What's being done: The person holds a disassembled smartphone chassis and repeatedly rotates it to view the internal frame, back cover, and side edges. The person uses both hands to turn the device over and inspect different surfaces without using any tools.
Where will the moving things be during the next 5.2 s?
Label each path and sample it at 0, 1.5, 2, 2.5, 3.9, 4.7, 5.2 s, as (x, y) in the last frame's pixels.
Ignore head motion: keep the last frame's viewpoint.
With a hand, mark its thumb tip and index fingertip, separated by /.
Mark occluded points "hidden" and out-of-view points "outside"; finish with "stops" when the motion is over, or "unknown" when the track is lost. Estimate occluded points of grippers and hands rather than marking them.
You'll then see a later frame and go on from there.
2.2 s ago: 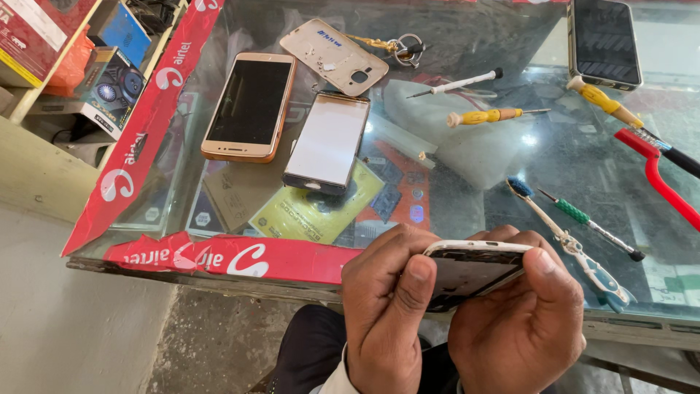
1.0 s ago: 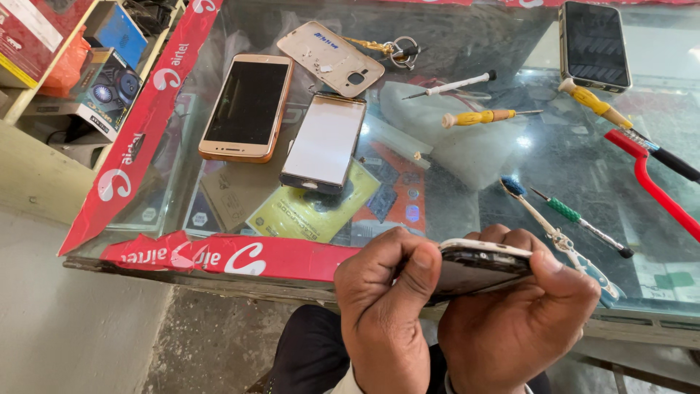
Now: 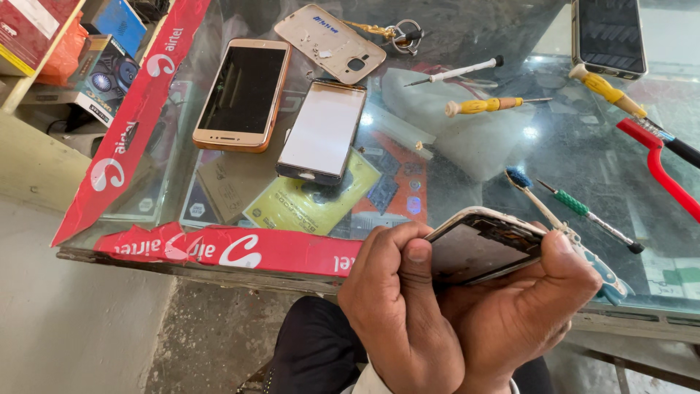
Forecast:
disassembled smartphone chassis: (479, 247) (410, 257) (413, 264) (416, 261) (446, 252) (439, 259) (439, 263)
left hand: (416, 230)/(426, 227) (422, 216)/(420, 217) (422, 214)/(422, 227) (417, 226)/(419, 208) (397, 229)/(415, 243) (418, 238)/(408, 262) (411, 239)/(407, 267)
right hand: (570, 240)/(522, 235) (418, 252)/(418, 231) (383, 263)/(415, 258) (384, 249)/(418, 254) (522, 227)/(502, 228) (511, 232)/(470, 269) (509, 243)/(474, 271)

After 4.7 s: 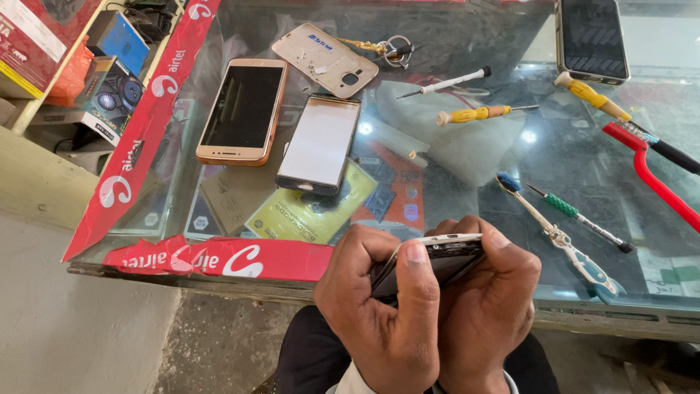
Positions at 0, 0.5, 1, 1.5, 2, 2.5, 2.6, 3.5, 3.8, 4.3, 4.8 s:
disassembled smartphone chassis: (435, 264) (435, 267) (432, 261) (428, 252) (420, 240) (421, 239) (423, 238) (441, 241) (448, 233) (424, 226) (413, 263)
left hand: (413, 244)/(405, 268) (406, 245)/(404, 272) (407, 238)/(412, 252) (392, 222)/(393, 207) (353, 209)/(355, 193) (354, 211)/(352, 194) (350, 205)/(355, 185) (403, 207)/(401, 203) (402, 203)/(404, 201) (377, 187)/(388, 185) (387, 212)/(388, 193)
right hand: (504, 235)/(467, 273) (503, 246)/(471, 275) (503, 241)/(467, 242) (507, 213)/(469, 203) (507, 195)/(470, 184) (511, 195)/(472, 178) (509, 194)/(472, 178) (438, 261)/(439, 216) (435, 259)/(449, 217) (437, 242)/(436, 204) (428, 242)/(421, 208)

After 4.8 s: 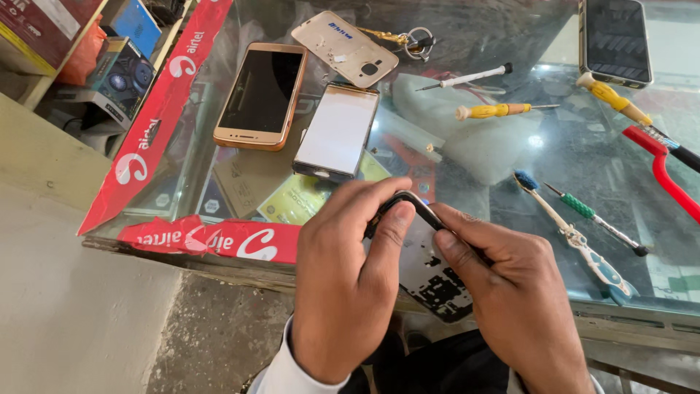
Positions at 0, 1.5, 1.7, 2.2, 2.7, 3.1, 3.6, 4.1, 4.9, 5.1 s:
disassembled smartphone chassis: (424, 256) (427, 234) (426, 219) (432, 228) (436, 238) (437, 237) (450, 252) (445, 271) (439, 293) (430, 284)
left hand: (404, 202)/(405, 184) (365, 194)/(383, 209) (362, 188)/(385, 190) (395, 256)/(380, 177) (374, 237)/(390, 221) (384, 234)/(402, 219) (413, 246)/(389, 174) (408, 260)/(391, 235) (390, 276)/(384, 258) (385, 274)/(373, 255)
right hand: (438, 237)/(432, 203) (399, 235)/(438, 196) (395, 235)/(440, 159) (396, 258)/(425, 171) (418, 259)/(440, 190) (401, 255)/(433, 180) (436, 257)/(468, 212) (429, 263)/(464, 252) (423, 282)/(458, 279) (418, 273)/(459, 267)

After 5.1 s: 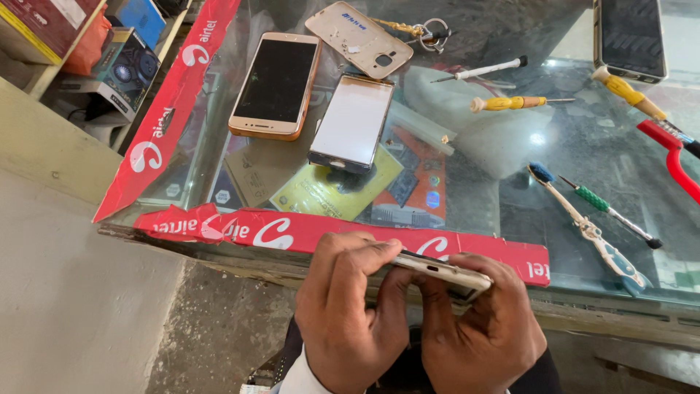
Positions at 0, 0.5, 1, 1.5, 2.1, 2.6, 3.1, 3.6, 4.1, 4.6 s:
disassembled smartphone chassis: (442, 275) (443, 255) (438, 252) (437, 256) (462, 192) (443, 175) (437, 181) (427, 159) (429, 156) (452, 166)
left hand: (397, 265)/(387, 245) (416, 240)/(399, 207) (403, 242)/(391, 217) (401, 245)/(390, 226) (417, 250)/(407, 216) (416, 199)/(400, 169) (413, 222)/(388, 191) (413, 226)/(382, 171) (401, 220)/(376, 159) (394, 160)/(396, 128)
right hand: (429, 265)/(470, 258) (437, 242)/(487, 225) (429, 248)/(482, 248) (433, 253)/(479, 255) (491, 213)/(526, 234) (465, 209)/(464, 193) (465, 216)/(464, 196) (447, 206)/(457, 185) (435, 210)/(442, 174) (407, 207)/(471, 114)

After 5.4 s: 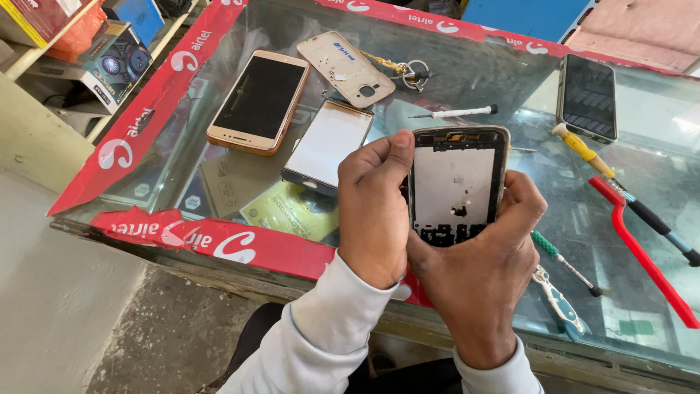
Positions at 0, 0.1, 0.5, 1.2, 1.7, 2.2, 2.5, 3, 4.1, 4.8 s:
disassembled smartphone chassis: (456, 192) (456, 191) (457, 187) (464, 188) (456, 208) (453, 245) (456, 255) (460, 224) (478, 226) (455, 228)
left hand: (402, 132)/(432, 150) (401, 131)/(429, 144) (401, 133)/(427, 153) (412, 138)/(434, 161) (414, 204)/(428, 191) (415, 222)/(432, 219) (415, 231)/(435, 222) (427, 210)/(442, 199) (437, 197)/(441, 198) (441, 198)/(455, 184)
right hand: (399, 214)/(508, 176) (400, 210)/(510, 177) (404, 212)/(508, 169) (403, 211)/(510, 169) (438, 221)/(442, 199) (441, 238)/(442, 210) (445, 245)/(441, 219) (450, 221)/(458, 193) (467, 236)/(483, 187) (469, 231)/(468, 199)

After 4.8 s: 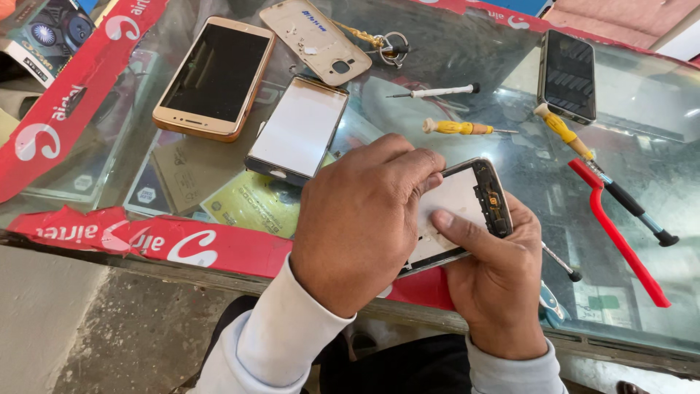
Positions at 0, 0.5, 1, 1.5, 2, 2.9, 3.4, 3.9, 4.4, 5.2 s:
disassembled smartphone chassis: (437, 217) (439, 211) (430, 223) (431, 204) (400, 212) (395, 210) (387, 198) (382, 198) (376, 200) (391, 240)
left hand: (423, 185)/(438, 170) (442, 157)/(426, 181) (449, 173)/(441, 178) (355, 183)/(362, 174) (430, 204)/(394, 157) (412, 212)/(392, 165) (397, 207)/(394, 185) (409, 222)/(403, 186) (402, 229)/(397, 197) (418, 230)/(409, 224)
right hand: (451, 218)/(450, 185) (439, 218)/(447, 179) (437, 219)/(448, 185) (464, 202)/(476, 173) (445, 197)/(436, 182) (446, 178)/(425, 180) (453, 184)/(420, 187) (432, 214)/(421, 195) (434, 211)/(427, 193) (450, 213)/(427, 206)

